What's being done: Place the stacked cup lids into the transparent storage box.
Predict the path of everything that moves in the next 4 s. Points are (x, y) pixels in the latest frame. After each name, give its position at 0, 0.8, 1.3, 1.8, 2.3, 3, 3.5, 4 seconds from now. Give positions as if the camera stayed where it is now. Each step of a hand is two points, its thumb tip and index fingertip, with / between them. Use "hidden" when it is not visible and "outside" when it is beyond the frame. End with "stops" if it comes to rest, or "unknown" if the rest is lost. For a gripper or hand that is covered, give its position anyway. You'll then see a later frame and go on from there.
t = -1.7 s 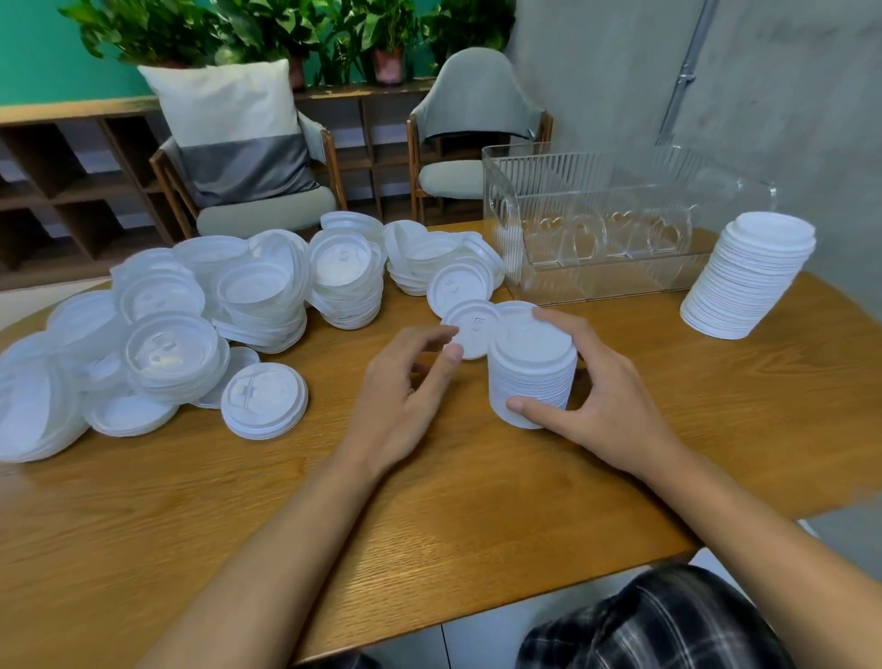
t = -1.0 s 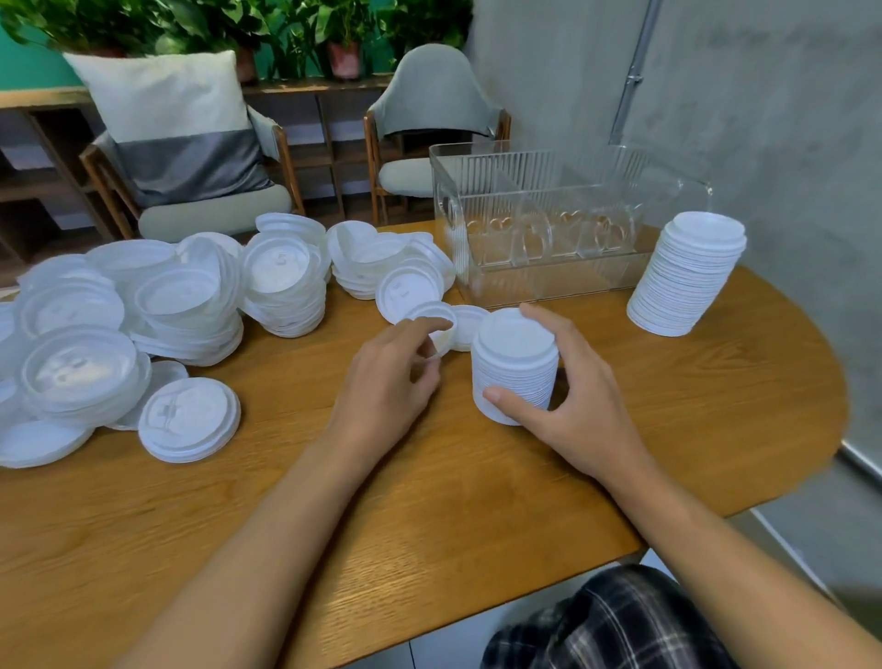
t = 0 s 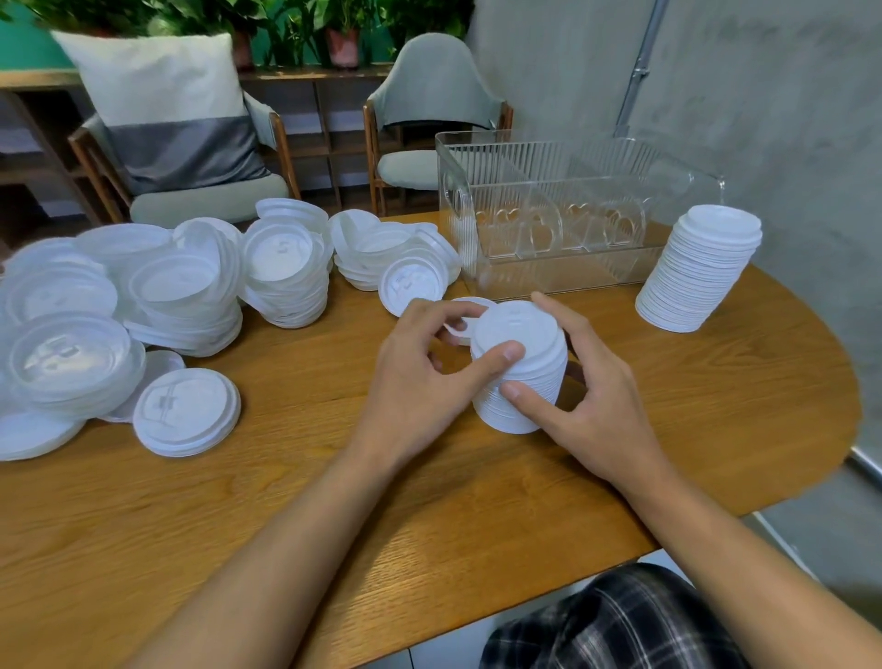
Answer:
white cup lid: (469, 316) (469, 316) (459, 321) (444, 298) (499, 332) (519, 338) stops
left hand: (512, 347)/(489, 311) (477, 319)/(487, 319) (460, 368)/(458, 331) (425, 316)/(417, 280) (466, 312)/(460, 302) (535, 362)/(504, 300) (548, 364)/(515, 309) (496, 331)/(494, 302)
right hand: (508, 384)/(535, 301) (494, 398)/(524, 314) (508, 383)/(542, 307) (516, 372)/(540, 307) (506, 390)/(536, 295) (506, 391)/(529, 302) (506, 396)/(528, 312) (498, 398)/(524, 310)

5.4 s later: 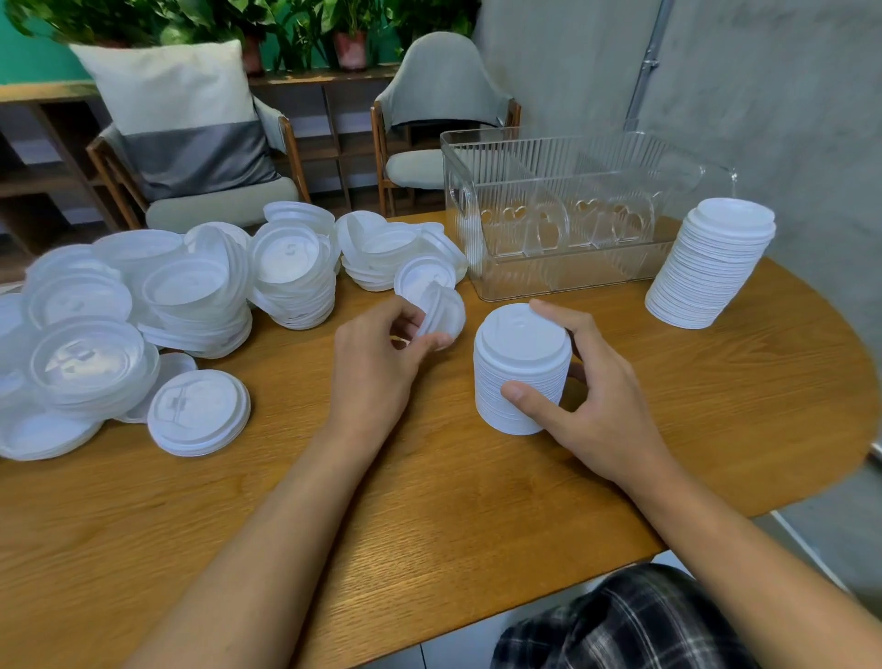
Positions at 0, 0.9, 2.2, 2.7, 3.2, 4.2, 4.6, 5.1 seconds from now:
medium stack of white cup lids: (521, 368) (521, 368) (521, 368) (521, 368) (521, 368) (546, 350) (614, 297) (620, 280)
white cup lid: (431, 310) (519, 328) (522, 332) (520, 336) (519, 338) hidden hidden hidden
left hand: (446, 337)/(423, 330) (513, 338)/(498, 315) (536, 353)/(517, 297) (546, 351)/(521, 303) (552, 361)/(521, 315) (454, 362)/(459, 342) (444, 361)/(446, 344) (443, 362)/(446, 354)
right hand: (510, 385)/(533, 309) (516, 378)/(543, 294) (510, 389)/(541, 298) (511, 389)/(538, 294) (513, 392)/(535, 306) (533, 391)/(577, 295) (588, 319)/(649, 247) (591, 302)/(653, 234)

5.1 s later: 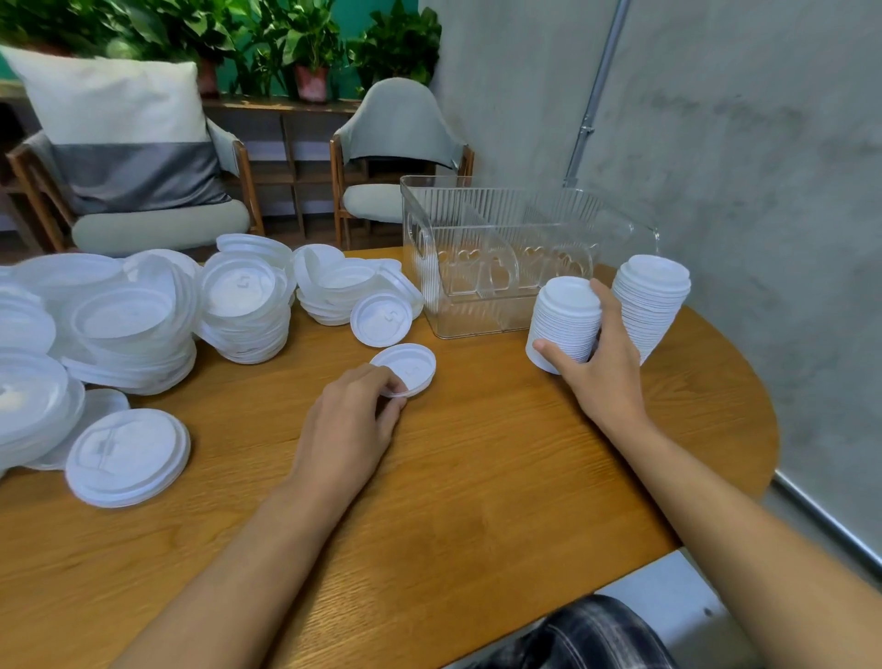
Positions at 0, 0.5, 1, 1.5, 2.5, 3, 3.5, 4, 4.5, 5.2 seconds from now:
white cup lid: (402, 370) (409, 364) (398, 363) (394, 390) (411, 391) (411, 391) (411, 391) hidden hidden hidden
white cup lid: (380, 319) (380, 319) (380, 319) (380, 319) (374, 322) (355, 350) (370, 363) (389, 381) (389, 387) (389, 389)
left hand: (398, 400)/(402, 391) (405, 385)/(399, 377) (366, 365)/(369, 362) (375, 367)/(365, 358) (380, 353)/(375, 349) (374, 378)/(349, 309) (386, 390)/(358, 325) (418, 396)/(372, 376) (412, 405)/(382, 369) (389, 399)/(376, 362)
right hand: (538, 344)/(592, 284) (538, 369)/(609, 296) (382, 413)/(413, 332) (376, 425)/(383, 345) (402, 416)/(404, 348) (398, 416)/(399, 357) (387, 418)/(406, 332) (382, 424)/(401, 345) (384, 428)/(402, 353) (402, 411)/(404, 351)

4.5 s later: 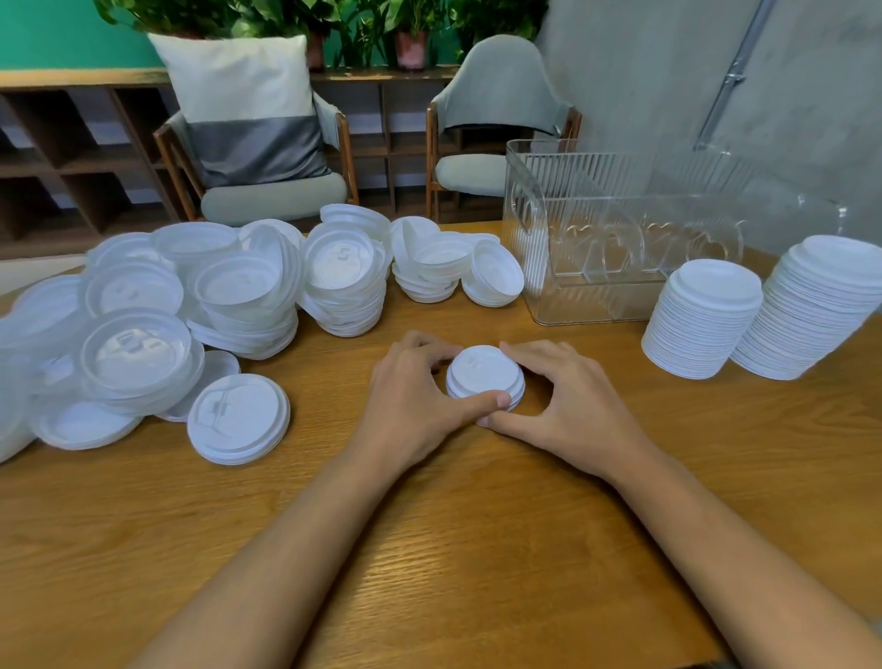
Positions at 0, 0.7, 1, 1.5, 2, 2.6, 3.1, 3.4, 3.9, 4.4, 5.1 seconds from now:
white cup lid: (484, 374) (483, 375) (484, 375) (506, 362) (506, 362) hidden hidden hidden hidden hidden hidden
white cup lid: (496, 269) (496, 269) (496, 269) (496, 269) (495, 285) (485, 351) (477, 363) (481, 365) (469, 368) (482, 367) (489, 375)
left hand: (512, 398)/(477, 354) (485, 388)/(471, 345) (489, 389)/(475, 347) (460, 313)/(485, 281) (474, 318)/(476, 309) (461, 350)/(457, 328) (497, 381)/(466, 319) (484, 395)/(479, 321) (504, 372)/(453, 358) (485, 397)/(474, 335) (501, 403)/(480, 340)
right hand: (477, 419)/(500, 339) (497, 402)/(502, 336) (487, 411)/(498, 331) (495, 399)/(508, 325) (492, 392)/(511, 323) (483, 404)/(502, 301) (481, 411)/(494, 315) (481, 411)/(488, 327) (477, 420)/(490, 327) stops

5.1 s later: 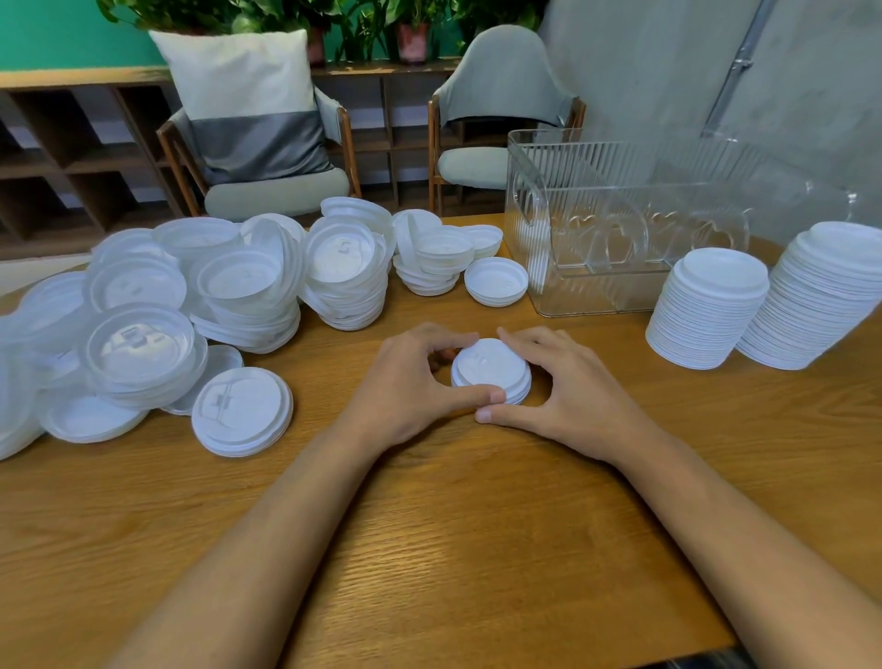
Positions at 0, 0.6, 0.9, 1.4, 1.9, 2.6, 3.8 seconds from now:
white cup lid: (496, 279) (496, 279) (496, 279) (496, 279) (453, 307) (489, 348) (488, 368)
white cup lid: hidden hidden hidden hidden (466, 324) (446, 314) (446, 314)
left hand: (503, 395)/(481, 332) (491, 378)/(480, 339) (453, 318)/(458, 302) (480, 299)/(494, 285) (454, 336)/(449, 320) (485, 362)/(461, 331) (509, 388)/(472, 344)

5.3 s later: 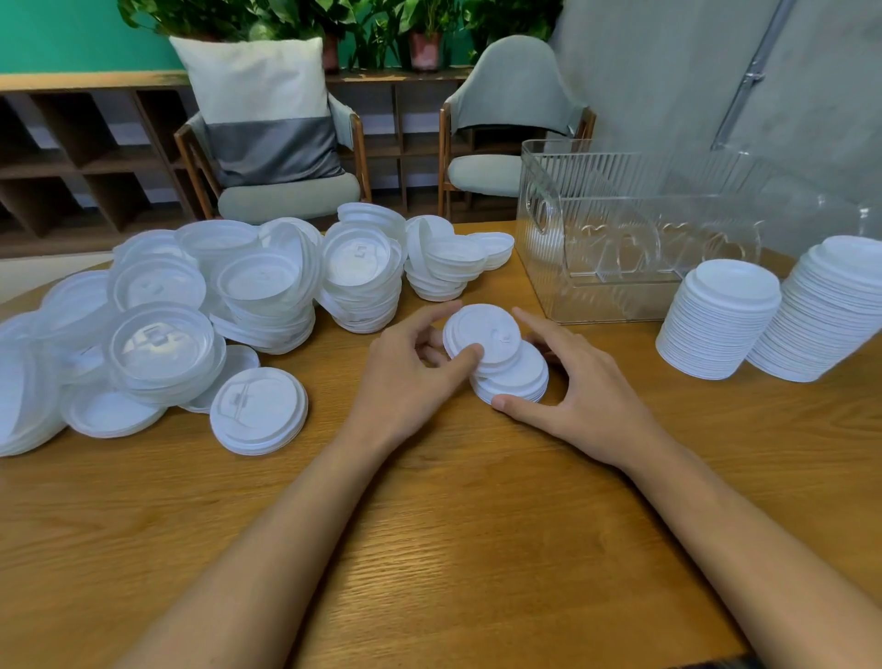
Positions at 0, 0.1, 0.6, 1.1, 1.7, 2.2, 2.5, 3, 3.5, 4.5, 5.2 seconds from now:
white cup lid: (481, 337) (488, 346) (492, 361) (496, 367) (500, 372) (501, 373) (522, 356) (522, 356) (522, 356) hidden hidden
white cup lid: (456, 250) (456, 250) (456, 250) (456, 250) (456, 250) (456, 250) (456, 250) (456, 250) (463, 258) (494, 350) (501, 369)
small loose pile of white cup lids: (442, 268) (442, 268) (442, 268) (442, 268) (442, 268) (442, 268) (442, 268) (442, 268) (448, 263) (438, 300) (438, 300)
left hand: (476, 348)/(463, 305) (492, 355)/(472, 325) (500, 382)/(485, 313) (505, 403)/(492, 331) (521, 387)/(490, 351) (521, 389)/(489, 353) (471, 340)/(466, 328) (449, 324)/(469, 283) (445, 300)/(463, 278) (487, 359)/(474, 335) (517, 390)/(491, 336)
right hand: (495, 403)/(513, 307) (496, 402)/(511, 315) (491, 412)/(503, 323) (490, 416)/(499, 330) (489, 429)/(501, 330) (489, 420)/(505, 329) (498, 400)/(521, 319) (503, 385)/(535, 318) (503, 386)/(529, 321) (495, 408)/(506, 321) (490, 428)/(504, 320)

